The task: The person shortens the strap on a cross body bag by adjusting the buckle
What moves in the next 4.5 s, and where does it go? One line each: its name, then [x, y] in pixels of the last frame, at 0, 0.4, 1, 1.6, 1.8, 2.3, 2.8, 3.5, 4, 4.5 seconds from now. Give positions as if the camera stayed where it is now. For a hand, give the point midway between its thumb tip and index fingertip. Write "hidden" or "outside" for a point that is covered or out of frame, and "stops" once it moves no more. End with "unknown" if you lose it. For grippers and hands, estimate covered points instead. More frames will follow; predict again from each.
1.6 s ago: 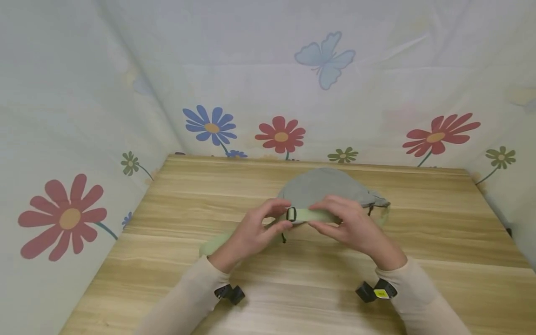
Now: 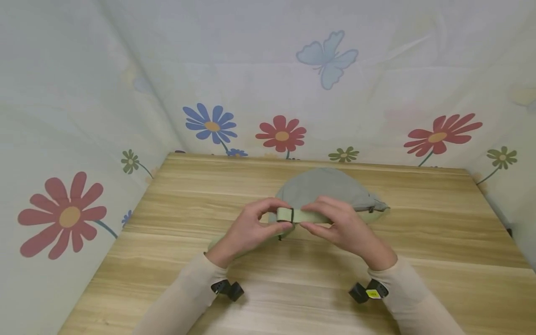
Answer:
gray-green crossbody bag with adjustable strap: [323, 193] [321, 194] [318, 195] [316, 197] stops

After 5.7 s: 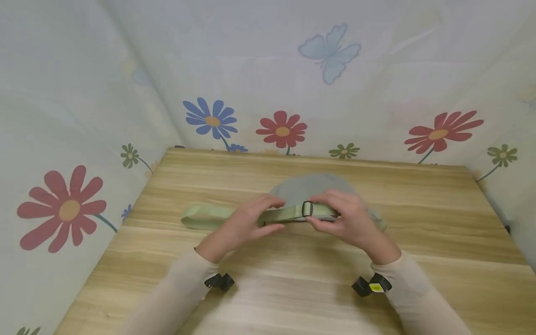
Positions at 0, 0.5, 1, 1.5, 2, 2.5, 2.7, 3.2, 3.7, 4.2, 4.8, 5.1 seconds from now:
left hand: [279, 215] [290, 213] [288, 211] [288, 211] [288, 210] [289, 211] [286, 211] [281, 209] [280, 211] [283, 212] stops

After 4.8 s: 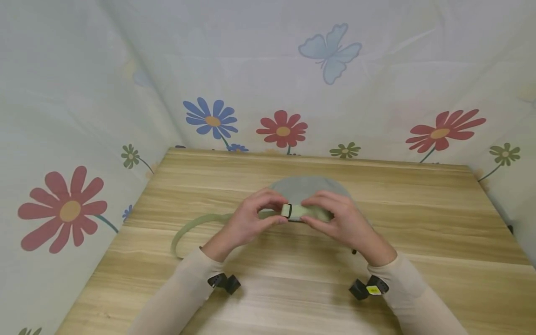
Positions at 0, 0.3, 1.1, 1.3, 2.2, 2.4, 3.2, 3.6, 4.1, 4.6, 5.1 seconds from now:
gray-green crossbody bag with adjustable strap: [307, 196] [306, 196] [306, 196] [306, 196] [305, 196] [304, 196] [300, 196] stops
right hand: [294, 212] [294, 213] [290, 215] [295, 214] [295, 216] [294, 216] [298, 216] [298, 215] [295, 216] [306, 215] [306, 215]

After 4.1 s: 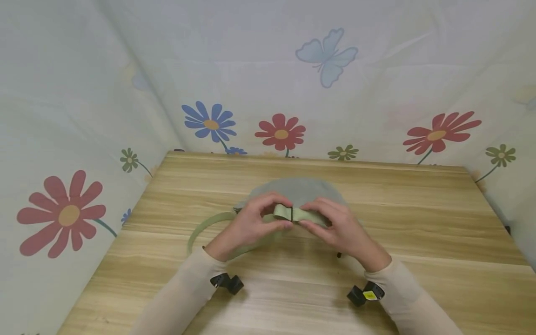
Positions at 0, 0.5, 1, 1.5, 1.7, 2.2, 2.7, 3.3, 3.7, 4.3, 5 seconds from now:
right hand: [293, 218] [304, 217] [305, 218] [297, 218] [298, 220] [304, 220] [301, 219] [301, 220] [301, 221] [297, 220] [291, 220]

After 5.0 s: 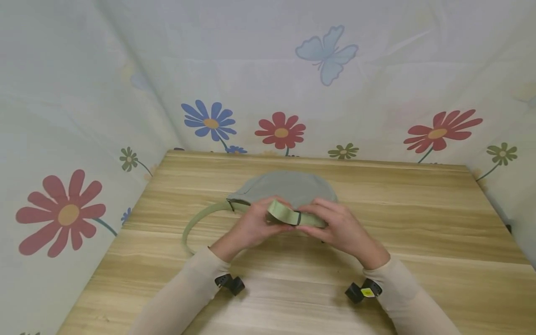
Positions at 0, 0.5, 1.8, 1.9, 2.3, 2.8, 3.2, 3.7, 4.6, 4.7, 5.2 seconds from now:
left hand: [288, 220] [284, 220] [263, 216] [281, 217] [301, 216] stops
right hand: [291, 219] [294, 220] [313, 214] [309, 215] [313, 216] [318, 216] [317, 217] [311, 217] [315, 213] [314, 214] [309, 216]

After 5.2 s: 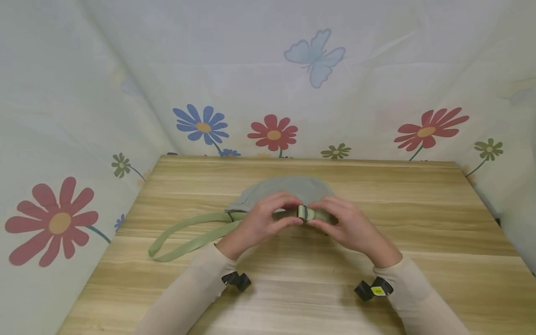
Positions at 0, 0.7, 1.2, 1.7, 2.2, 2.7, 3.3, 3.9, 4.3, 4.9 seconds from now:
left hand: [297, 214] [295, 215] [294, 215] [288, 219] [283, 220] [281, 218] [288, 214] [287, 211] [288, 214] [283, 217]

